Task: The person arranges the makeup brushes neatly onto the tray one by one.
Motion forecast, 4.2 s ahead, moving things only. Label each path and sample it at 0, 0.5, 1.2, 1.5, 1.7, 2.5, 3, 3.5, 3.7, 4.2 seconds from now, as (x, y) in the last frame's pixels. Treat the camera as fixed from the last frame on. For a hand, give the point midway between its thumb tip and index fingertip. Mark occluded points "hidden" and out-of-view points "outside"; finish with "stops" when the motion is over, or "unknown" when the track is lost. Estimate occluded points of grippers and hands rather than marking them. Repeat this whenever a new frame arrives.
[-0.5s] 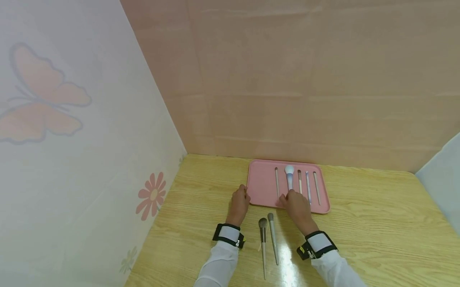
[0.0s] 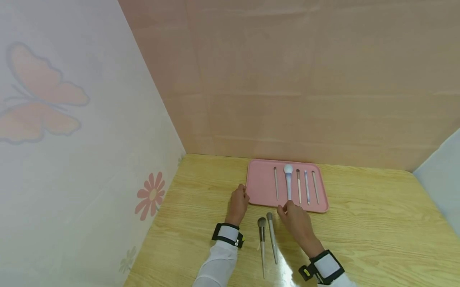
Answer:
medium grey-bristled makeup brush: (272, 238) (272, 238) (272, 238) (273, 237) (272, 238) (273, 237) (276, 217) (278, 199) (277, 194) hidden
right hand: (287, 212) (289, 224) (283, 248) (281, 252) (280, 252) (282, 252) (282, 232) (283, 213) (282, 208) unknown

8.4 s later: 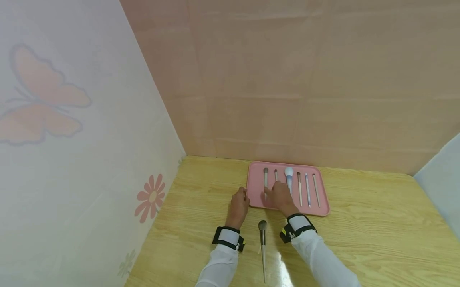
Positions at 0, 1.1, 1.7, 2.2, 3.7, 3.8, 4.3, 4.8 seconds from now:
large dark-bristled makeup brush: (263, 249) (263, 249) (263, 249) (263, 249) (264, 248) (264, 246) (265, 232) (265, 216)
right hand: (272, 193) (283, 211) (277, 255) (271, 264) (272, 267) (271, 265) (271, 252) (270, 234)

